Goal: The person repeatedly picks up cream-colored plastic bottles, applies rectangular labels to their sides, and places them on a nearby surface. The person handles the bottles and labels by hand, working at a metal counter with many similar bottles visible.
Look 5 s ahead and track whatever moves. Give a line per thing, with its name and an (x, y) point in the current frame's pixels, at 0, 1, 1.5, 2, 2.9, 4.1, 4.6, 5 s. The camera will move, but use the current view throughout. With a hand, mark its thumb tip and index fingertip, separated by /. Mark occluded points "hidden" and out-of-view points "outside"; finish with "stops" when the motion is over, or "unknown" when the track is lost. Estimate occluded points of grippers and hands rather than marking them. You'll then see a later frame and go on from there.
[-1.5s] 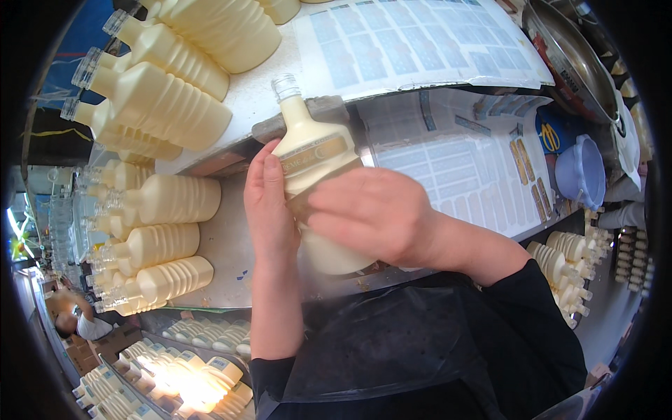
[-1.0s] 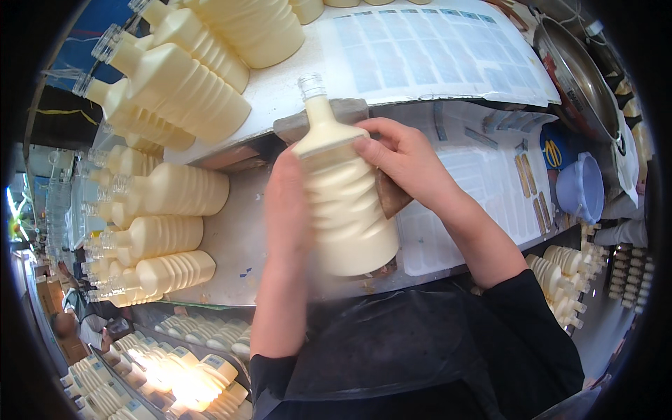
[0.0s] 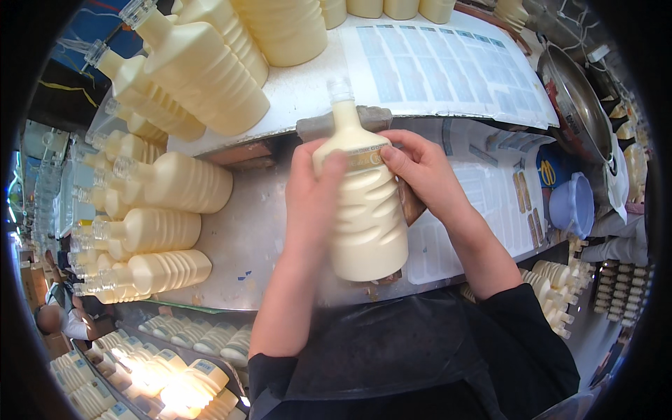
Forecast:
flat brown scraper: (412, 203) (415, 200) (417, 200) (404, 160) (340, 107) (401, 111) (391, 111) (389, 110)
left hand: (334, 151)/(333, 147) (314, 150)/(327, 143) (334, 155)/(331, 144) (296, 155)/(332, 141) (284, 161)/(324, 146) (332, 155)/(342, 149) (310, 161)/(329, 152) (362, 214)/(312, 159)
right hand: (381, 150)/(373, 141) (386, 149)/(376, 140) (388, 147)/(380, 138) (413, 166)/(408, 153) (355, 121)/(349, 80) (403, 121)/(409, 89) (401, 122)/(404, 92) (397, 122)/(399, 91)

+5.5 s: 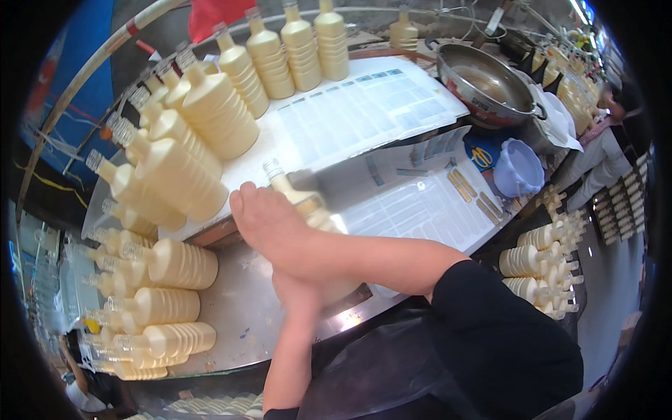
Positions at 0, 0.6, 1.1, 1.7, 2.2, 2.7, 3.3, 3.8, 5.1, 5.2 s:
cream ribbed bottle: (315, 223) (311, 238) (308, 237) (310, 235) (309, 237) (310, 238) (310, 237) (307, 240) stops
flat brown scraper: (313, 169) (315, 168) (384, 178) (379, 178) (375, 179) (371, 182) (416, 155) (438, 98) (444, 166) (439, 167)
gold strip label: (307, 207) (295, 213) (293, 217) (295, 216) (297, 214) (295, 214) (294, 215) (292, 215) (286, 214) (285, 213)
translucent white cover sheet: (362, 113) (362, 113) (362, 113) (363, 112) (361, 114) (362, 109) (399, 98) (407, 75) (560, 122) (560, 122)
left hand: (322, 250)/(289, 235) (325, 255)/(263, 224) (322, 262)/(264, 231) (327, 261)/(266, 229) (330, 256)/(268, 226) (327, 256)/(266, 226) (325, 258)/(264, 227) (321, 258)/(262, 228) (311, 261)/(255, 241) (311, 262)/(257, 244)
right hand: (254, 217)/(248, 204) (328, 170)/(322, 147) (368, 155)/(369, 154) (352, 164)/(353, 164) (348, 160)/(350, 161) (350, 164)/(351, 160) (405, 119)/(415, 120) (439, 67)/(434, 63) (436, 130)/(428, 122) (427, 133)/(417, 124)

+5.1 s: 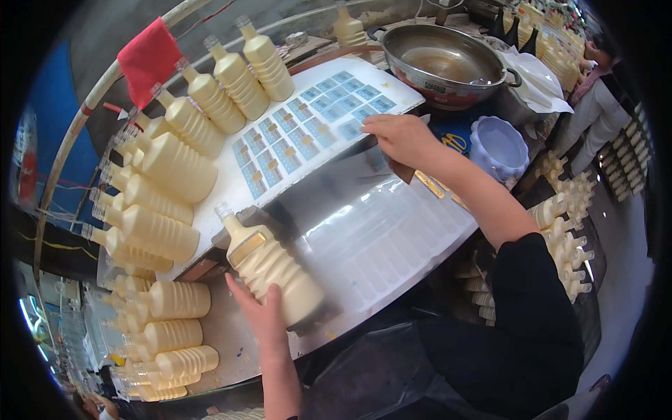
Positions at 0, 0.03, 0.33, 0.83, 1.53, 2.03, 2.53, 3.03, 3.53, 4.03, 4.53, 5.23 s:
flat brown scraper: (400, 168) (396, 170) (390, 173) (388, 172) (413, 267) (470, 71) (468, 66) (398, 240) (375, 288) (352, 329) (350, 316) (345, 323)
small blue label: (352, 129) (352, 129) (349, 130) (355, 136) (335, 235) (335, 239) (336, 242) (336, 245) (287, 311) (298, 300) (299, 303) (296, 306)
left hand: (275, 288)/(230, 275) (276, 288)/(232, 277) (292, 307)/(245, 291) (289, 306)/(243, 293) (342, 247)/(334, 245) (275, 302)/(251, 284) (297, 322)/(248, 301) (304, 307)/(258, 288) (270, 313)/(253, 287) (267, 301)/(257, 284) (285, 304)/(257, 289) (284, 306)/(256, 291)
right hand: (384, 131)/(373, 124) (375, 137)/(362, 130) (372, 149)/(356, 133) (364, 142)/(363, 137) (358, 254)/(335, 227) (450, 49)/(449, 53) (447, 47)/(453, 52) (345, 242)/(348, 240) (313, 316)/(308, 313) (325, 308)/(316, 292) (305, 299)/(309, 268) (301, 304)/(306, 272)

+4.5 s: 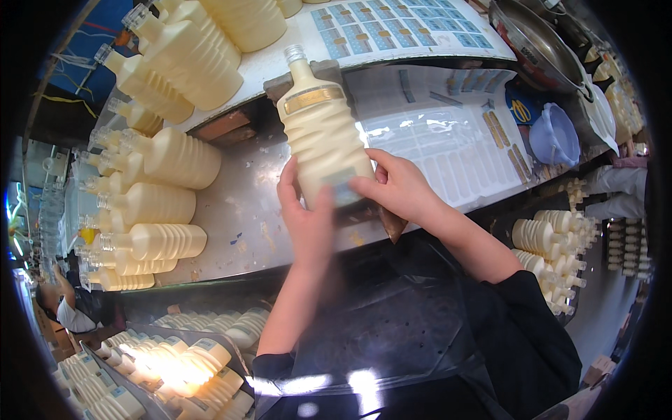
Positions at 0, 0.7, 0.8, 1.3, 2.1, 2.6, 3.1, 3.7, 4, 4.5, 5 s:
cream ribbed bottle: (322, 131) (323, 131) (323, 130) (324, 132) (324, 134) (325, 134) (321, 136) (319, 142) (320, 141) (307, 133) (282, 128)
flat brown scraper: (392, 223) (388, 227) (388, 227) (389, 227) hidden hidden (395, 230) (460, 82) (459, 87) (458, 95) (498, 139)
gold strip label: (312, 99) (312, 99) (313, 99) (312, 98) (312, 100) (314, 98) (312, 101) (306, 107) (305, 108) (294, 80) (309, 81)
small blue label: (340, 188) (339, 190) (339, 190) (339, 189) (340, 188) (342, 187) (341, 189) hidden hidden hidden (292, 184)
blue label with gold square: (420, 33) (420, 33) (420, 33) (420, 33) (420, 33) (420, 33) (420, 33) (420, 33) (420, 33) (430, 44) (428, 108)
small blue label: (466, 40) (466, 40) (466, 40) (466, 40) (466, 40) (466, 40) (466, 40) (463, 34) (459, 37) (450, 41) (450, 41)
left hand: (325, 185)/(294, 159) (326, 185)/(292, 160) (325, 185)/(292, 161) (324, 185)/(293, 161) (313, 191)/(294, 159) (311, 191)/(294, 158) (353, 212)/(289, 167) (341, 207)/(288, 164) (343, 208)/(286, 168) (303, 190)/(287, 164) (240, 201)/(273, 159)
right hand: (352, 185)/(361, 155) (350, 187)/(359, 157) (350, 187)/(360, 157) (350, 186)/(361, 153) (366, 210)/(354, 185) (369, 206)/(356, 193) (363, 194)/(362, 188) (454, 49)/(456, 42) (432, 62)/(435, 40) (443, 63)/(440, 54) (447, 97)/(440, 101)

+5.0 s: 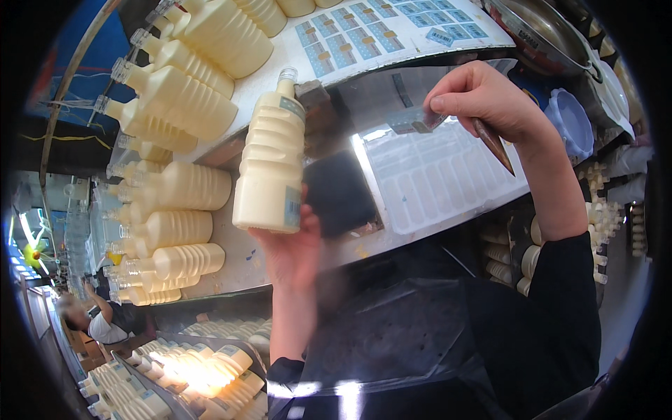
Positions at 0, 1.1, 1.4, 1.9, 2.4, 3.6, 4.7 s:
cream ribbed bottle: (273, 157) (316, 151) stops
flat brown scraper: (494, 145) (426, 204) (411, 215) (401, 232) stops
blue label with gold square: (414, 121) (332, 207) (344, 205) stops
left hand: (243, 229)/(273, 183) (321, 202)/(292, 182) (320, 210)/(292, 187) (318, 205)/(299, 182) (321, 202)/(300, 182) unknown
right hand: (432, 106)/(427, 109) (385, 199)/(363, 200) (384, 189)/(373, 175) (353, 196)/(361, 169) (354, 193)/(360, 169) (357, 192)/(359, 164) (361, 183)/(358, 162)

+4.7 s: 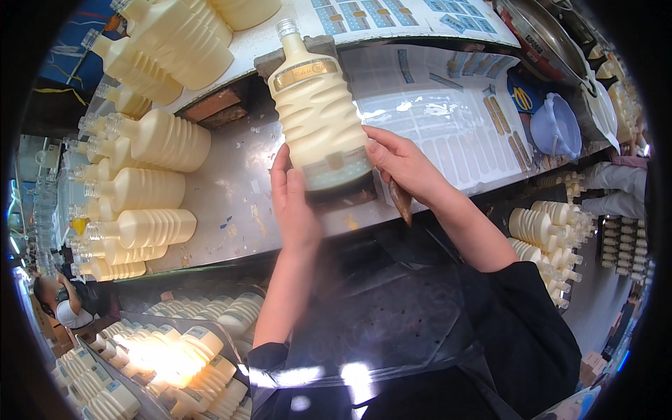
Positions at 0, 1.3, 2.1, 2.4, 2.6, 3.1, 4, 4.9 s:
flat brown scraper: (400, 199) (383, 200) (393, 208) (409, 203) (411, 201) (405, 216) (395, 209) (344, 161)
left hand: (297, 167)/(286, 145) (323, 159)/(283, 136) (310, 162)/(284, 136) (294, 178)/(282, 150) (337, 192)/(292, 153) (321, 192)/(290, 153) (303, 169)/(293, 154) (302, 168)/(293, 150)
right hand: (360, 147)/(355, 129) (342, 156)/(364, 106) (353, 157)/(359, 132) (375, 142)/(359, 136) (384, 143)/(367, 138) (382, 164)/(357, 141) (360, 154)/(351, 136) (348, 171)/(342, 150)

